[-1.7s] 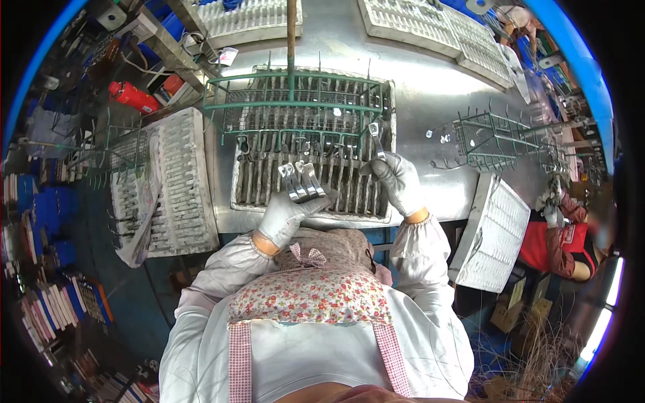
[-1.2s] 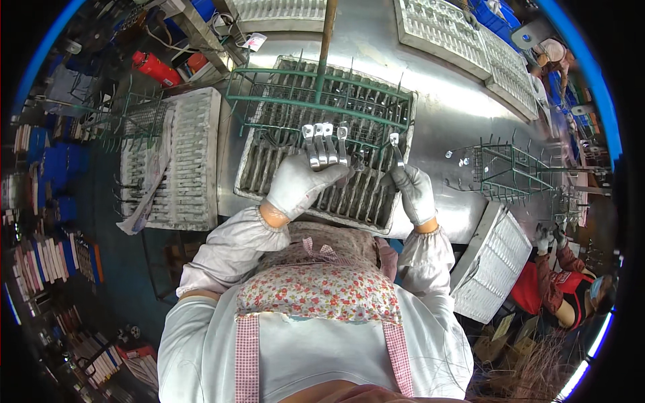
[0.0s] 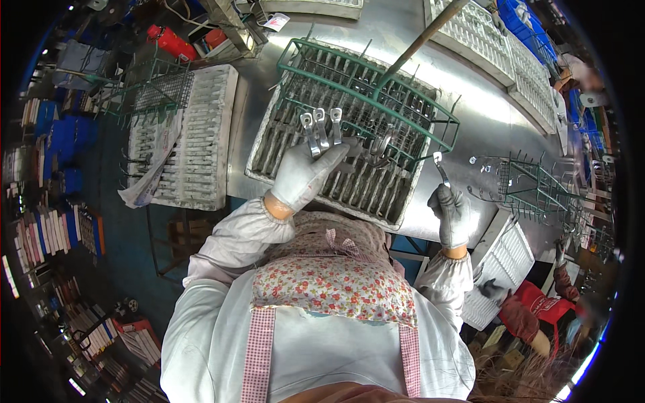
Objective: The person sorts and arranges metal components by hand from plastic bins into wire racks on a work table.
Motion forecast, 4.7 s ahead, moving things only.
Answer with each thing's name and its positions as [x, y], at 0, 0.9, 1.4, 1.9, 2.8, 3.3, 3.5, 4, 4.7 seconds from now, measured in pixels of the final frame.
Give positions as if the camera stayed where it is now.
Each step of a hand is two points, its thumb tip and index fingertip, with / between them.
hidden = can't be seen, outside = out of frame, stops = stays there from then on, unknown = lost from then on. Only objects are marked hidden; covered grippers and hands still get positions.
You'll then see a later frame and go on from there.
green wire hanging rack: [368, 104] [368, 104] [368, 104] [368, 104] [368, 104] [436, 142] [440, 152] [453, 157] [465, 147]
bunch of curved metal handles: [321, 131] [287, 106] [293, 112] [308, 121] [329, 143] [361, 83] [378, 87] [390, 103] hidden
curved metal handle: [441, 169] [461, 180] [465, 181] [470, 186] hidden hidden hidden hidden hidden
left hand: [344, 146]/[351, 141] [312, 112]/[321, 111] [319, 123]/[330, 118] [332, 139]/[344, 131] [338, 138]/[350, 139] [356, 69]/[347, 77] [377, 73]/[356, 83] [396, 92]/[389, 98] [343, 124]/[337, 124]
right hand: [444, 186]/[433, 197] [464, 194]/[452, 212] [468, 195]/[456, 213] [474, 201]/[462, 217] [405, 157]/[421, 128] [361, 151]/[384, 120] [363, 166]/[384, 141] [385, 173]/[406, 150] [400, 157]/[417, 142]

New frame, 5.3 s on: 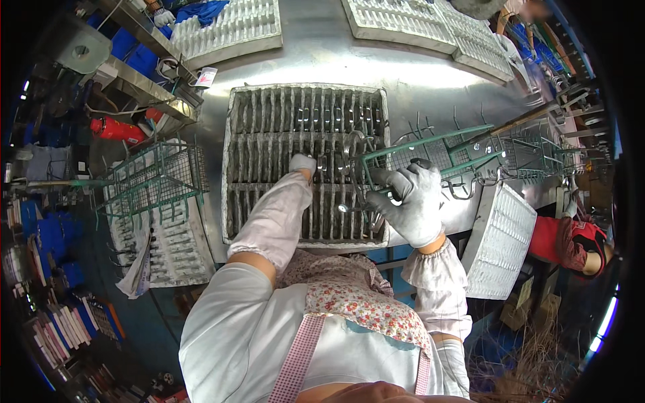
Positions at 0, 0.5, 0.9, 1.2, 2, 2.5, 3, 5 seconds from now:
green wire hanging rack: [433, 161] [450, 160] [459, 170] [463, 169] [479, 164] [482, 158] stops
bunch of curved metal handles: [319, 161] [312, 146] [388, 91] [393, 84] [444, 89] [443, 83] [451, 78] hidden
left hand: [311, 161]/[307, 163] [324, 150]/[314, 151] [396, 114]/[386, 124] [396, 100]/[388, 109] [457, 107]/[441, 113] [456, 100]/[442, 108] [463, 100]/[454, 101] [335, 170]/[328, 165]
right hand: [374, 197]/[380, 175] [383, 198]/[393, 178] [379, 206]/[392, 188] [386, 211]/[396, 190] [398, 205]/[410, 187] [405, 209]/[417, 187] [414, 214]/[426, 189] [386, 226]/[394, 221]

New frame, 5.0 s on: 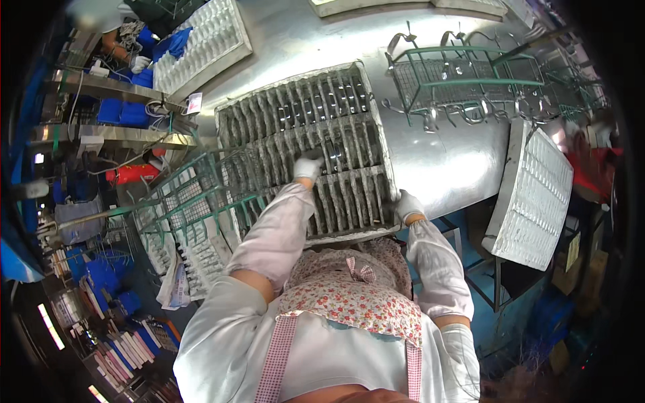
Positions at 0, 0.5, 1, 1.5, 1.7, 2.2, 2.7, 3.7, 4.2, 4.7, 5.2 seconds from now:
dirty white slotted plastic tray: [304, 153] [313, 167] [317, 152] [308, 156] [311, 164] [298, 160] stops
bunch of curved metal handles: [333, 156] [338, 168] [329, 177] [306, 184] [309, 196] [317, 198] [303, 214] [202, 286] [139, 290] [126, 280] [126, 284]
curved metal handle: hidden hidden hidden hidden hidden [363, 219] [292, 237] [142, 267] [128, 254] [135, 245] [137, 249]
left hand: [325, 156]/[319, 152] [337, 169]/[331, 171] [339, 185]/[328, 173] [310, 192]/[302, 185] [309, 204]/[302, 191] [302, 206]/[299, 202] [310, 233]/[298, 221] [191, 282]/[193, 273] [144, 285]/[143, 282] [131, 278]/[133, 273] [130, 279]/[133, 274]
right hand: [392, 201]/[401, 194] [369, 246]/[376, 243] [379, 191]/[380, 180] [375, 216]/[372, 207] [362, 238]/[354, 231] [365, 233]/[367, 224] [374, 226]/[372, 222] [148, 276]/[156, 269] [134, 263]/[138, 255] [142, 257]/[153, 257] [142, 260]/[154, 263]

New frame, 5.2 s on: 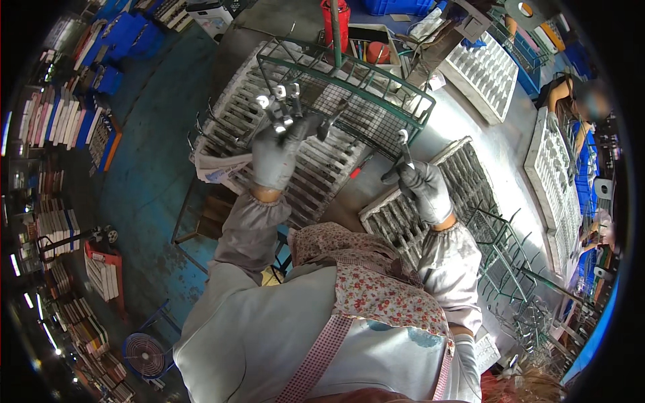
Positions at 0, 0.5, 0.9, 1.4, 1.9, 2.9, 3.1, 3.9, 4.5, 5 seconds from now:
dirty white slotted plastic tray: [439, 214] [439, 214] [439, 214] [439, 214] [439, 214] [439, 214] [441, 232] [453, 238] [463, 247] [470, 239]
bunch of curved metal handles: [281, 107] [265, 107] [262, 110] [276, 106] [292, 51] hidden hidden hidden hidden hidden
curved metal handle: [405, 148] [428, 162] [437, 169] [458, 180] [464, 191] hidden hidden hidden hidden hidden
left hand: [311, 122]/[310, 119] [286, 110]/[293, 113] [281, 116]/[288, 115] [284, 110]/[298, 115] [285, 46]/[287, 60] [289, 56]/[297, 66] [282, 126]/[290, 115] [398, 194]/[391, 190] [386, 227]/[377, 218] [394, 230]/[389, 217]
right hand: [403, 169]/[390, 180] [429, 184]/[411, 191] [443, 193]/[421, 199] [462, 206]/[437, 209] [465, 214]/[444, 215] [437, 234]/[443, 219] [426, 288]/[433, 280] [391, 264]/[394, 256] [412, 264]/[413, 267] [402, 257]/[401, 259]

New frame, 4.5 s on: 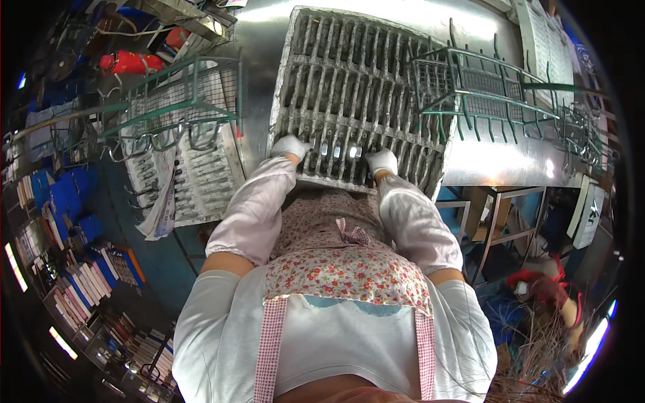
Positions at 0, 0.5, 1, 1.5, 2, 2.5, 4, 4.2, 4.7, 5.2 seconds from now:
dirty white slotted plastic tray: [361, 103] [341, 89] stops
green wire hanging rack: [183, 103] [183, 103] [183, 103] [183, 103] [183, 103] [183, 103] [224, 74] [223, 95] [217, 114] [231, 98]
pair of curved metal handles: [357, 151] [361, 151] [310, 26] outside outside outside hidden hidden hidden hidden
bunch of curved metal handles: [317, 147] [313, 133] [322, 144] [347, 143] [346, 143] [326, 136] [148, 14] [157, 18] [166, 28] [138, 78]
left hand: [309, 145]/[296, 145] [319, 140]/[306, 133] [330, 156]/[321, 159] [340, 145]/[328, 150] [341, 139]/[328, 142] [337, 145]/[330, 149] [154, 33]/[159, 30] [163, 35]/[166, 36] [171, 41]/[172, 52] [140, 99]/[144, 82]
right hand: [368, 155]/[375, 155] [359, 154]/[363, 155] [342, 64]/[339, 60] outside outside outside [243, 94]/[242, 66] [253, 107]/[250, 79] [263, 121]/[256, 94] [402, 113]/[403, 101]

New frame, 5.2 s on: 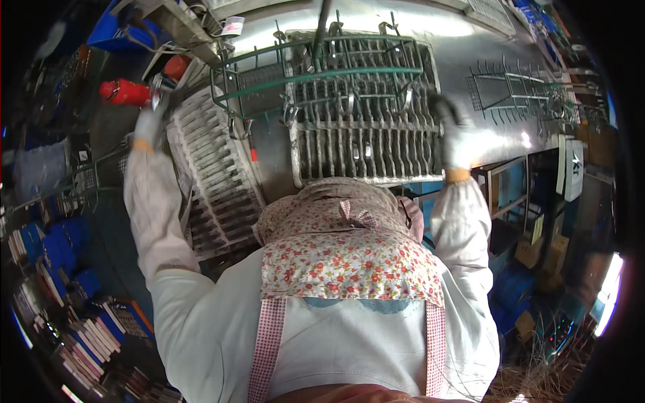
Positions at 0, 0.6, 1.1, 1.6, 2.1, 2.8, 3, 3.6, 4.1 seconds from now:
bunch of curved metal handles: [158, 93] [324, 162] [302, 182] [249, 209] [163, 225] [118, 201] [118, 193] [111, 206] [127, 186]
curved metal handle: [368, 153] [352, 152] [362, 150] [241, 177] [149, 149] [165, 137] [168, 135] [185, 126] [199, 117]
left hand: [159, 116]/[163, 98] [336, 161]/[330, 168] [311, 184]/[310, 166] [235, 202]/[247, 190] [172, 216]/[172, 208] [124, 196]/[135, 183] [124, 192]/[137, 179] [117, 201]/[125, 183] [130, 182]/[144, 170]
right hand: [430, 115]/[430, 106] [364, 153]/[373, 150] [354, 152]/[361, 152] [242, 195]/[248, 185] [145, 171]/[152, 167] [162, 157]/[177, 163] [165, 156]/[180, 165] [187, 145]/[201, 157] [200, 131]/[216, 147]

